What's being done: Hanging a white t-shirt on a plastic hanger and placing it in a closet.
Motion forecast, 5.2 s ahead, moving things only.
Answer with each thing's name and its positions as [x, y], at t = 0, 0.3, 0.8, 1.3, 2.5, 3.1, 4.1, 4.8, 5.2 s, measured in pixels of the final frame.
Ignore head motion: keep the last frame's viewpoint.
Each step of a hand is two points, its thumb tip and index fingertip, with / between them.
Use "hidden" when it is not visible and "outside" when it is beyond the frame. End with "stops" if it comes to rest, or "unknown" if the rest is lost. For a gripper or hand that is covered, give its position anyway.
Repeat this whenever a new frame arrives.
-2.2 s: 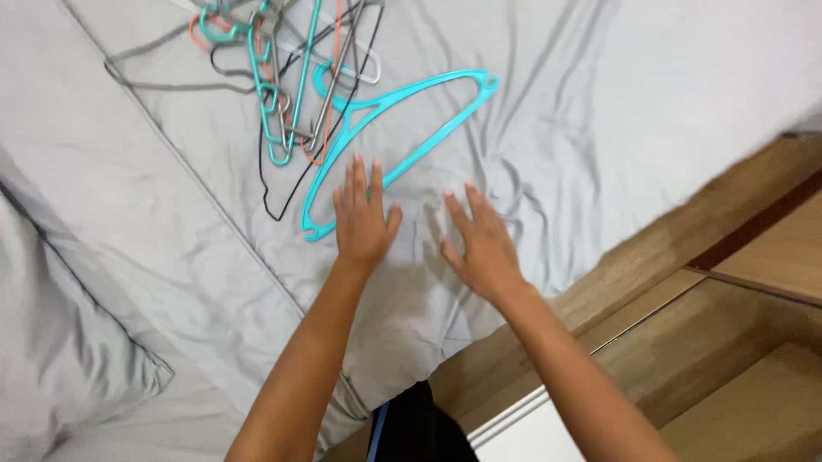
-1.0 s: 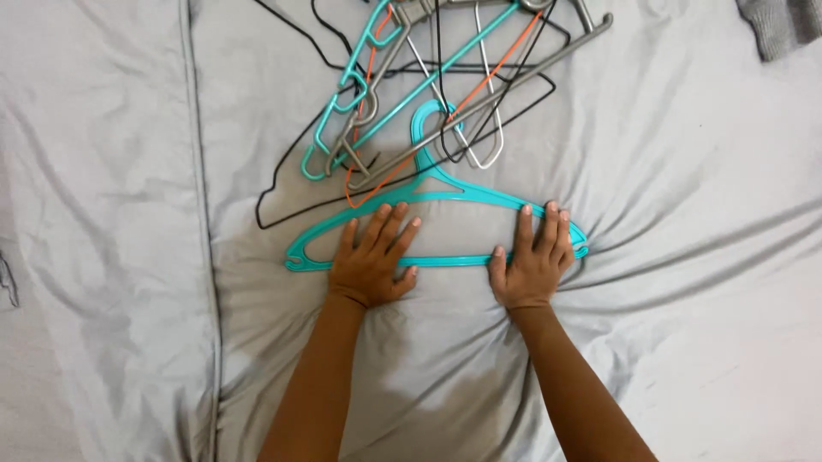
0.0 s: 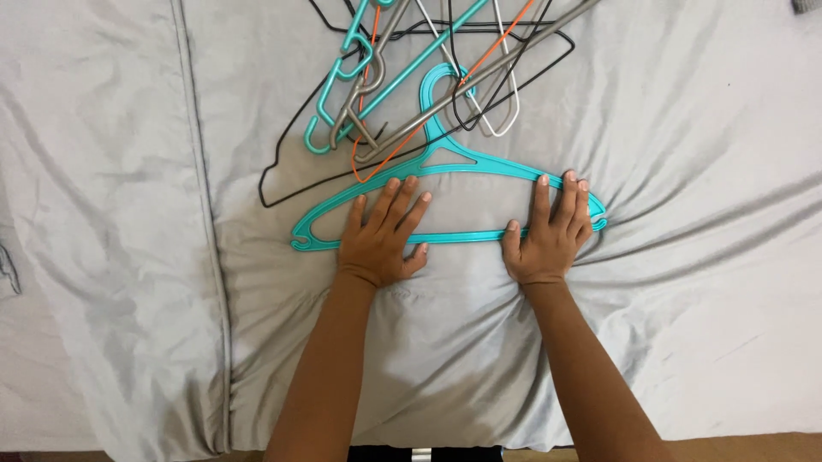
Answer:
large turquoise plastic hanger: [448, 168] [446, 173] [444, 191] [464, 240] [512, 374] outside hidden hidden hidden
left hand: [421, 242]/[425, 194] [421, 245]/[425, 196] [423, 253]/[406, 194] [427, 295]/[399, 251] [475, 405]/[445, 335] [594, 461]/[678, 409] unknown
right hand: [514, 219]/[545, 177] [513, 221]/[544, 179] [512, 225]/[543, 181] [521, 285]/[544, 248] [524, 371]/[542, 333] outside/[792, 433] unknown

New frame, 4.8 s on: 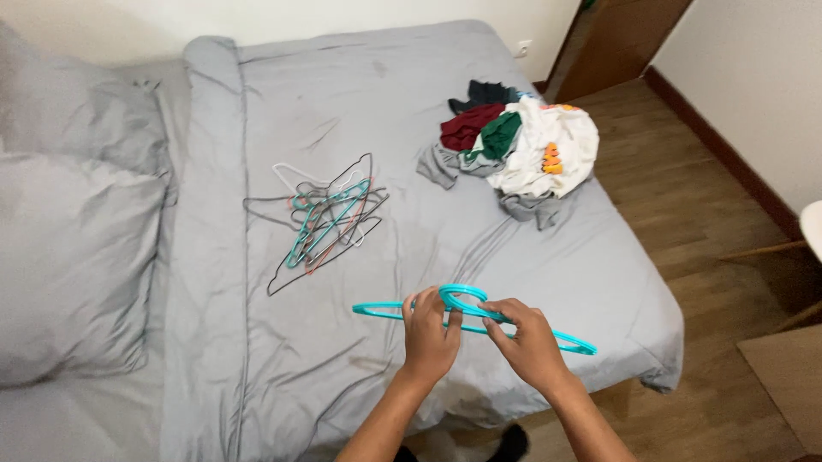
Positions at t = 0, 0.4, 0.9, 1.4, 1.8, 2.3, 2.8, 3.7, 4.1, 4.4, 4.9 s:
large turquoise plastic hanger: [467, 312] [508, 314] [772, 320] outside outside outside outside outside outside outside outside
left hand: [459, 309]/[456, 296] [497, 311]/[494, 295] [744, 324]/[742, 308] outside outside outside outside outside outside outside outside
right hand: [484, 322]/[479, 307] [517, 322]/[510, 307] [793, 323]/[793, 309] outside outside outside outside outside outside outside outside

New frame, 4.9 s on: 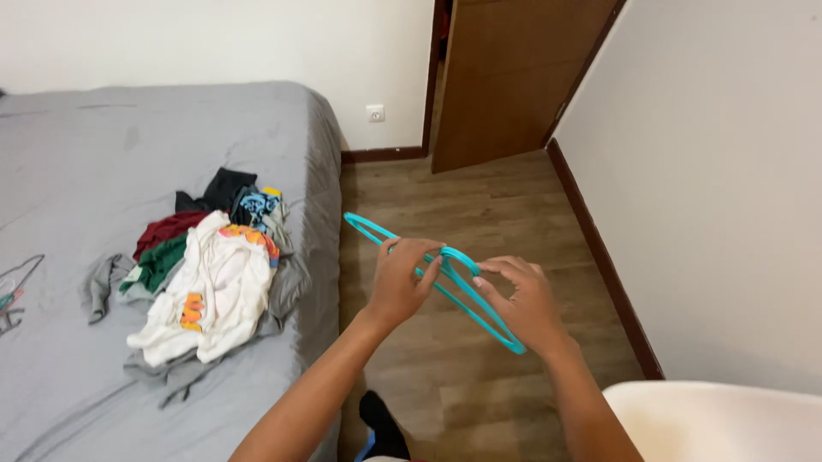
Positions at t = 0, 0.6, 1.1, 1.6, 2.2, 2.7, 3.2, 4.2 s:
large turquoise plastic hanger: [450, 275] [326, 191] [283, 197] [258, 255] [205, 185] [191, 254] [196, 262] [183, 234]
left hand: [438, 261]/[442, 247] [317, 185]/[312, 174] [275, 200]/[266, 195] [257, 244]/[246, 241] [206, 193]/[195, 189] [184, 260]/[175, 262] [197, 299]/[190, 299] [192, 325]/[185, 324]
right hand: [478, 282]/[480, 266] [358, 199]/[353, 176] [322, 179]/[307, 165] [285, 211]/[263, 201] [220, 170]/[195, 153] [210, 244]/[181, 230] [210, 244]/[199, 245] [200, 218]/[193, 216]

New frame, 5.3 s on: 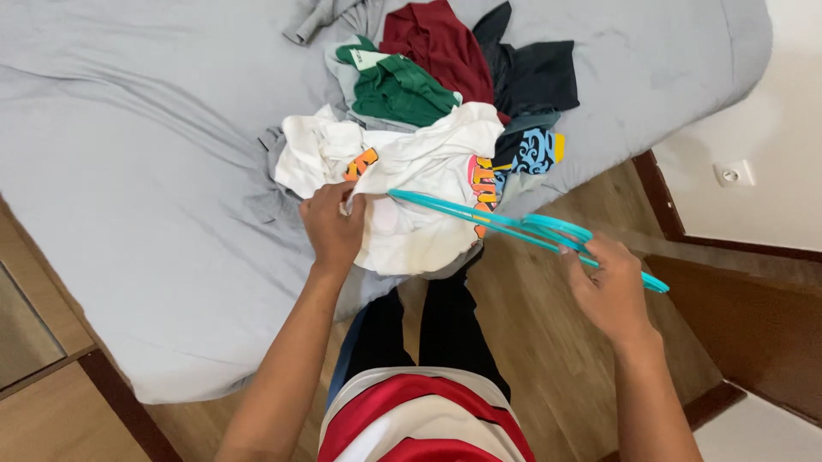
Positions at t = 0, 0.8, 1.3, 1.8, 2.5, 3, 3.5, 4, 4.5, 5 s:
large turquoise plastic hanger: [529, 232] [463, 215] [429, 145] [399, 163] [404, 176] [424, 204] [411, 174] [510, 150] [593, 116] [469, 138]
white t-shirt with colorful print: [405, 186] [412, 182] [344, 223] [318, 238] [338, 188] [343, 189] [307, 190] [331, 140] [370, 156] [353, 195]
left hand: [361, 196]/[356, 188] [422, 202]/[417, 195] [391, 148]/[383, 136] [221, 96]/[218, 89] [317, 174]/[291, 140] [307, 154]/[302, 151] [351, 155]/[342, 143] [510, 142]/[500, 120] outside [423, 81]/[416, 73]
right hand: [566, 250]/[568, 245] [480, 227]/[480, 214] [470, 172]/[468, 144] [453, 169]/[438, 141] [444, 196]/[442, 171] [457, 223]/[456, 206] [437, 208]/[438, 186] [524, 165]/[532, 135] [611, 151]/[614, 123] [492, 166]/[495, 139]

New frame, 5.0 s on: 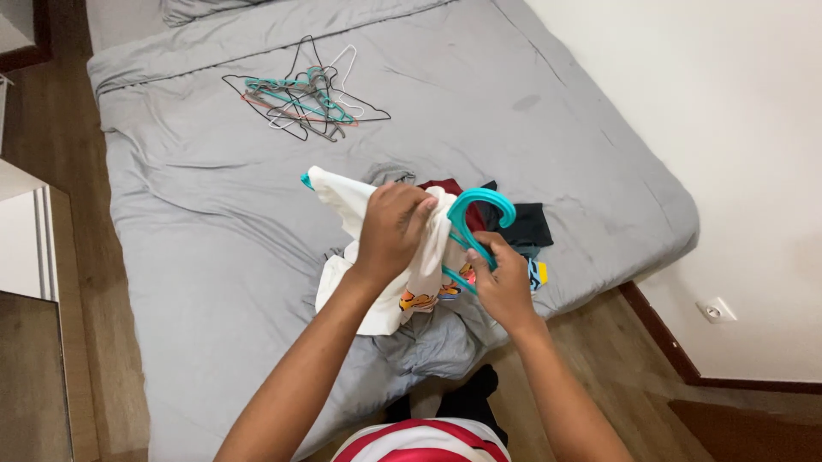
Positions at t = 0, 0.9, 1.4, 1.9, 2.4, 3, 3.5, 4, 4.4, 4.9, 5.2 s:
large turquoise plastic hanger: [457, 236] [482, 248] [463, 224] [454, 216] [439, 219] [454, 227] [452, 238] [462, 215] [487, 196] [475, 189] [479, 191]
white t-shirt with colorful print: [392, 263] [394, 257] [397, 225] [404, 224] [396, 232] [406, 229] [399, 238] [412, 218] [424, 223] [416, 228] [420, 233]
left hand: [431, 202]/[428, 199] [375, 195]/[376, 180] [437, 247]/[406, 211] [379, 242]/[378, 230] [412, 261]/[393, 240] [425, 249]/[420, 235] [444, 252]/[436, 236] [401, 261]/[387, 237] [427, 303]/[410, 258] [420, 311]/[408, 257] [426, 321]/[431, 269]
right hand: [470, 251]/[472, 238] [493, 260]/[492, 249] [468, 244]/[467, 234] [457, 240]/[467, 217] [433, 233]/[449, 205] [451, 246]/[465, 220] [443, 261]/[447, 235] [458, 234]/[473, 210] [471, 211]/[489, 191] [460, 199]/[478, 180] [467, 195]/[487, 176]

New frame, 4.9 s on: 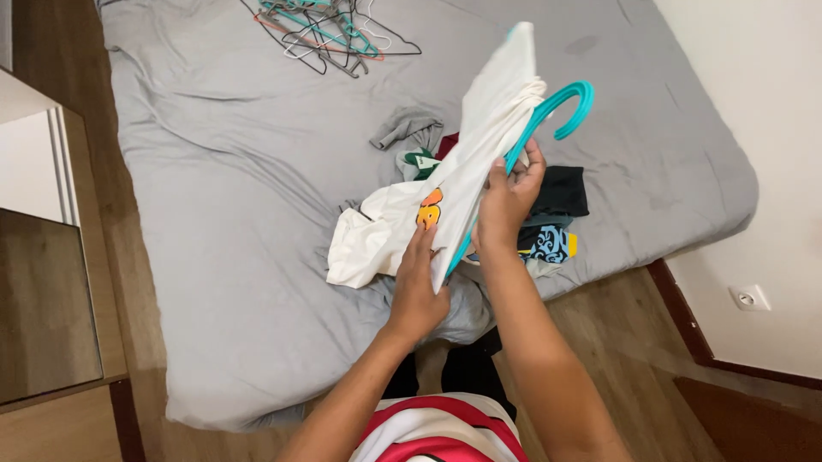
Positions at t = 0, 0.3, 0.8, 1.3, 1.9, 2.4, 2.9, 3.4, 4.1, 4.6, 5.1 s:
large turquoise plastic hanger: [516, 151] [520, 155] [507, 180] [491, 217] [527, 206] [440, 205] [378, 198] [405, 208] [433, 206] [462, 217] [544, 200]
white t-shirt with colorful print: [443, 193] [446, 198] [440, 214] [433, 223] [459, 220] [412, 241] [386, 241] [408, 243] [430, 252] [446, 262] [462, 250]
left hand: [438, 284]/[431, 225] [444, 294]/[454, 239] [464, 296]/[470, 243] [471, 300]/[473, 256] [502, 214]/[500, 160] [451, 195]/[444, 172] [383, 183]/[376, 167] [409, 199]/[401, 182] [438, 197]/[433, 186] [432, 228]/[429, 198] [370, 220]/[376, 197]
right hand: [496, 163]/[521, 141] [506, 158]/[533, 137] [493, 200]/[513, 180] [484, 229]/[496, 213] [525, 224]/[537, 211] [470, 236]/[473, 214] [489, 251]/[493, 241] [485, 213]/[486, 210] [454, 205]/[454, 197] [491, 220]/[493, 208] [573, 205]/[583, 191]

